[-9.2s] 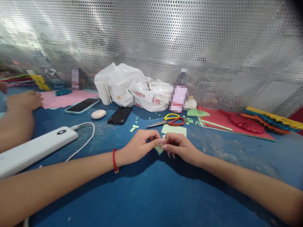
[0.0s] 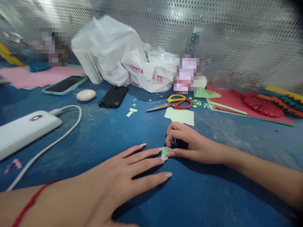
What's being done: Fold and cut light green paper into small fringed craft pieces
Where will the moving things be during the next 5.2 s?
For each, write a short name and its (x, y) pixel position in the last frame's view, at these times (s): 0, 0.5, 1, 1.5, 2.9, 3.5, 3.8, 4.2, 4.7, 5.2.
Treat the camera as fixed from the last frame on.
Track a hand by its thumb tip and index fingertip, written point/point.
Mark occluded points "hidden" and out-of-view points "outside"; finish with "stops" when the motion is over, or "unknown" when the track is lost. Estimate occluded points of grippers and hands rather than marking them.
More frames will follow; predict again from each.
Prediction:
small light green paper piece: (166, 152) (172, 125) (178, 114) (174, 112) (175, 107) (177, 109) (177, 109) (176, 111) stops
red and yellow handled scissors: (172, 104) (172, 104) (172, 104) (172, 104) (181, 109) (205, 109) (205, 114) (199, 111) (208, 107) (206, 110)
left hand: outside/(170, 178) (169, 134)/(166, 126) (181, 114)/(175, 123) (175, 109)/(171, 119) (178, 106)/(165, 105) (180, 109)/(171, 105) (181, 110)/(173, 107) (178, 111)/(172, 108) (178, 111)/(172, 108) (181, 111)/(174, 108)
right hand: (168, 154)/(168, 148) (174, 127)/(177, 123) (181, 113)/(186, 107) (188, 102)/(188, 94) (187, 112)/(188, 106) (190, 102)/(197, 116) (193, 101)/(191, 117) (190, 107)/(177, 105) (189, 106)/(196, 109) (184, 109)/(192, 100)

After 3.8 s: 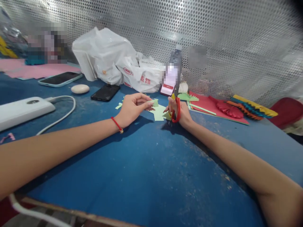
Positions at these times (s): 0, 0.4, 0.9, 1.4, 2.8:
small light green paper piece: (155, 103) (154, 105) (154, 105) (155, 105) (142, 83)
red and yellow handled scissors: (175, 108) (170, 104) (175, 101) (175, 104) (158, 112)
left hand: (156, 103)/(153, 102) (155, 104)/(152, 103) (155, 104)/(152, 103) (156, 104)/(153, 103) (142, 81)/(138, 82)
right hand: (169, 98)/(169, 113) (164, 101)/(158, 102) (165, 102)/(171, 105) (161, 104)/(169, 98) (147, 111)/(154, 119)

